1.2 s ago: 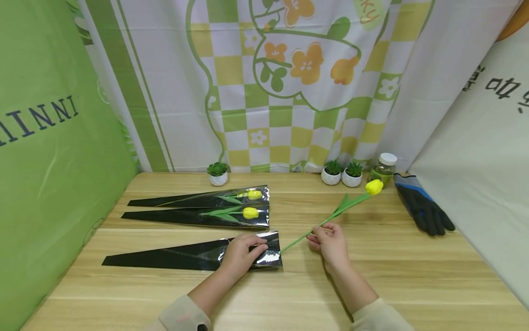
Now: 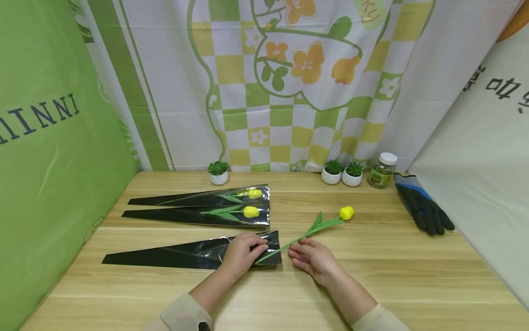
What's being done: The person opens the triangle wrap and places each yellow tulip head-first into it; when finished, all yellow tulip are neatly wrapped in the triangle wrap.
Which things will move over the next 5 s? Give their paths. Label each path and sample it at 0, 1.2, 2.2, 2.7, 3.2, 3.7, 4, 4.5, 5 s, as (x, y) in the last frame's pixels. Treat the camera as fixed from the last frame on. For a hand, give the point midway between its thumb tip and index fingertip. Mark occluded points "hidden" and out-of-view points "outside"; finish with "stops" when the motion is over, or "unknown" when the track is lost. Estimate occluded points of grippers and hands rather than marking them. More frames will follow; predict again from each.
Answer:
yellow tulip with green stem: (309, 234) (309, 233) (306, 240) (296, 247) (279, 249) (279, 249) (280, 249) (280, 250) (268, 250)
right hand: (301, 242) (314, 227) (318, 236) (309, 244) (291, 247) (297, 240) (323, 234) (334, 243) (318, 245)

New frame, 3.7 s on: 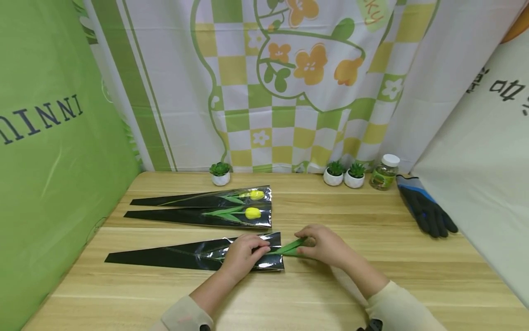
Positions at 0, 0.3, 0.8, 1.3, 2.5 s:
yellow tulip with green stem: (281, 250) (282, 250) (282, 251) (270, 251) (222, 255)
right hand: (300, 242) (325, 235) (336, 245) (320, 247) (279, 250)

